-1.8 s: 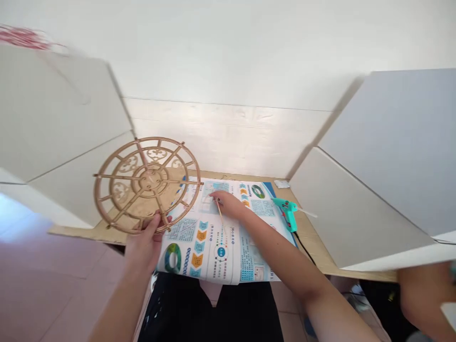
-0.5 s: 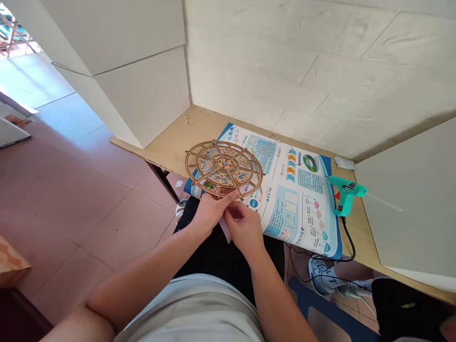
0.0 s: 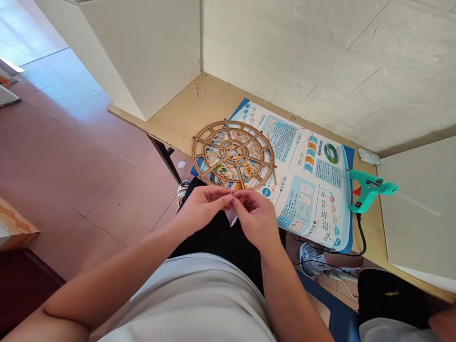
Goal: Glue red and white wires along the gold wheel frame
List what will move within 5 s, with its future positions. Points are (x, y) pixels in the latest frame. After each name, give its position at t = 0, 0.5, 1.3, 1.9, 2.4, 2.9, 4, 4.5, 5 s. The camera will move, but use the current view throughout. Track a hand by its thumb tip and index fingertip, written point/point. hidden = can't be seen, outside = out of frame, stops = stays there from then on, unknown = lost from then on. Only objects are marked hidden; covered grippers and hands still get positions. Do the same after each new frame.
gold wheel frame: (234, 155) (231, 154) (231, 156) (229, 154) (228, 153) (228, 154) (199, 126) (225, 149) (224, 150)
long wooden stick: (275, 176) (275, 176) (275, 176) (275, 176) (275, 176) (275, 176) (354, 199) (348, 198) (343, 198)
red and white wire: (233, 193) (230, 195) (230, 196) (227, 193) (227, 190) (231, 197) hidden hidden (235, 206)
left hand: (239, 196)/(236, 194) (234, 195)/(229, 196) (229, 198)/(221, 195) (228, 196)/(210, 192) (228, 193)/(215, 188) (222, 193)/(219, 195) (215, 165)/(216, 171) (228, 177)/(230, 190) (233, 213)/(231, 217)
right hand: (230, 197)/(229, 199) (233, 196)/(229, 198) (232, 197)/(229, 197) (229, 194)/(228, 196) (231, 192)/(231, 187) (240, 204)/(233, 202) (373, 147)/(371, 158) (309, 185)/(299, 170) (256, 164)/(245, 163)

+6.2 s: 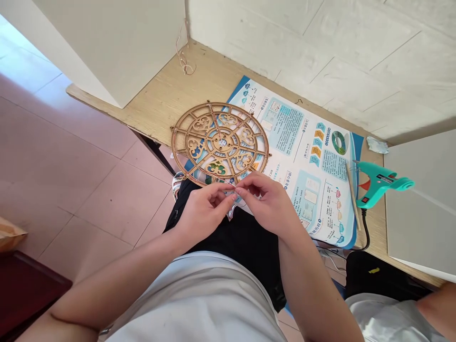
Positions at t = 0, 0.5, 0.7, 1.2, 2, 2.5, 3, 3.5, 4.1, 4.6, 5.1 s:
gold wheel frame: (221, 143) (221, 142) (220, 143) (219, 143) (219, 143) (220, 143) (219, 143) (219, 141) (217, 144) (215, 144) (208, 146)
red and white wire: (235, 194) (230, 191) (231, 193) (227, 191) (221, 192) (227, 193) (225, 189) (225, 185) (226, 188) (221, 191) (222, 186)
left hand: (237, 195)/(235, 193) (231, 193)/(233, 193) (229, 194)/(234, 193) (224, 193)/(229, 196) (225, 187)/(222, 189) (222, 191)/(221, 192) (221, 191)/(222, 195) (222, 188)/(223, 191) (224, 206)/(225, 213) (220, 187)/(223, 194) (221, 184)/(218, 197)
right hand: (238, 187)/(237, 192) (232, 191)/(231, 191) (230, 193)/(228, 194) (227, 192)/(225, 195) (219, 194)/(217, 194) (229, 191)/(229, 194) (226, 188)/(224, 191) (227, 187)/(225, 186) (243, 171)/(237, 175) (240, 170)/(234, 176) (236, 179)/(230, 182)

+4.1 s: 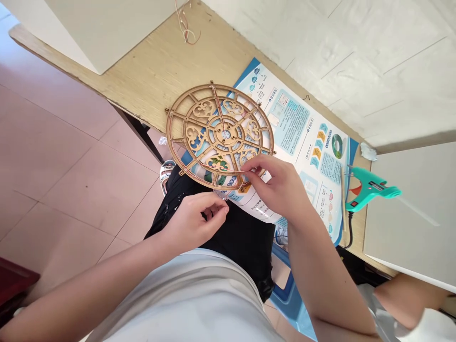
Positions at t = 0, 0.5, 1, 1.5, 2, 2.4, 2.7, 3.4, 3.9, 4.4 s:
gold wheel frame: (221, 136) (218, 135) (210, 138) (214, 140) (219, 145) (219, 148) (220, 145) (242, 150) (245, 154) (247, 156)
red and white wire: (229, 188) (223, 190) (226, 187) (233, 199) (234, 205) (231, 207) (230, 205) (234, 195) (236, 196) (229, 197)
left hand: (226, 208)/(227, 216) (223, 187)/(225, 193) (227, 184)/(221, 199) (234, 189)/(238, 192) (233, 192)/(238, 192) (232, 193)/(214, 203) (230, 191)/(227, 193) (242, 186)/(234, 172) (244, 191)/(229, 187) (243, 191)/(231, 177)
right hand: (250, 170)/(244, 174) (246, 169)/(239, 175) (243, 180)/(236, 183) (249, 184)/(240, 190) (249, 187)/(242, 195) (246, 187)/(238, 198) (245, 187)/(237, 195) (308, 191)/(301, 183) (345, 203)/(339, 196) (334, 194)/(341, 202)

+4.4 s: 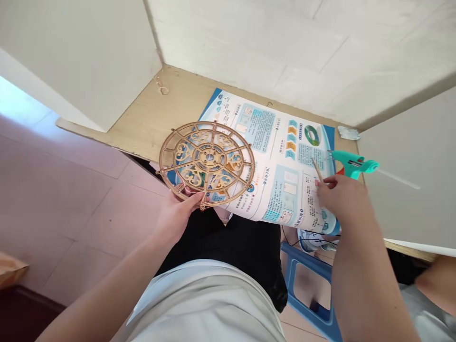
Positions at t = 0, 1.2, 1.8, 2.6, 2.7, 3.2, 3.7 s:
gold wheel frame: (207, 162) (202, 162) (201, 163) (198, 162) stops
long wooden stick: (320, 177) (261, 204) (259, 203) (263, 189) (264, 185) (259, 178) (249, 166)
left hand: (208, 190)/(202, 182) (204, 191)/(201, 183) (204, 191)/(201, 185) (205, 192)/(188, 200) (206, 193)/(186, 201) (205, 192)/(197, 190) (204, 192)/(200, 188)
right hand: (313, 180)/(320, 185) (221, 198)/(211, 198) (219, 198)/(209, 198) (217, 189)/(212, 194) (216, 188)/(212, 193) (209, 188)/(206, 196) (205, 186)/(204, 195)

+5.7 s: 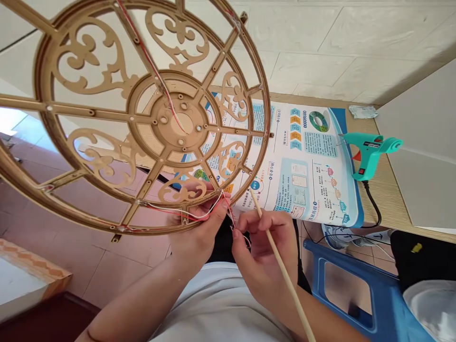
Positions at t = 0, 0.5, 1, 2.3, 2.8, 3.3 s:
gold wheel frame: (146, 105) (141, 115) (170, 127) (106, 115) (182, 110) (232, 106)
long wooden stick: (284, 269) (251, 265) (302, 260) outside (326, 124) (307, 182)
red and white wire: (222, 201) (214, 199) (220, 201) (249, 48) (236, 114) (229, 151)
left hand: (224, 200)/(209, 212) (218, 197)/(196, 219) (215, 200)/(197, 224) (150, 157)/(131, 157) unknown
right hand: (237, 232)/(258, 235) (234, 224)/(232, 226) (255, 196)/(254, 205) outside (293, 161)/(287, 153) (382, 163)/(384, 166)

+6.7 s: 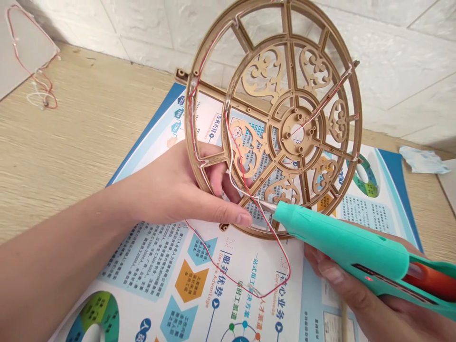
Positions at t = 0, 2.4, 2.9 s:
gold wheel frame: (279, 119) (301, 126) (327, 127)
teal hot glue gun: (363, 255) hidden outside
red and white wire: (264, 223) (266, 249) (270, 273)
left hand: (250, 222)/(206, 196) (257, 231)/(235, 202) (267, 241)/(240, 206)
right hand: (309, 253)/(314, 260) (405, 328)/(396, 337) outside

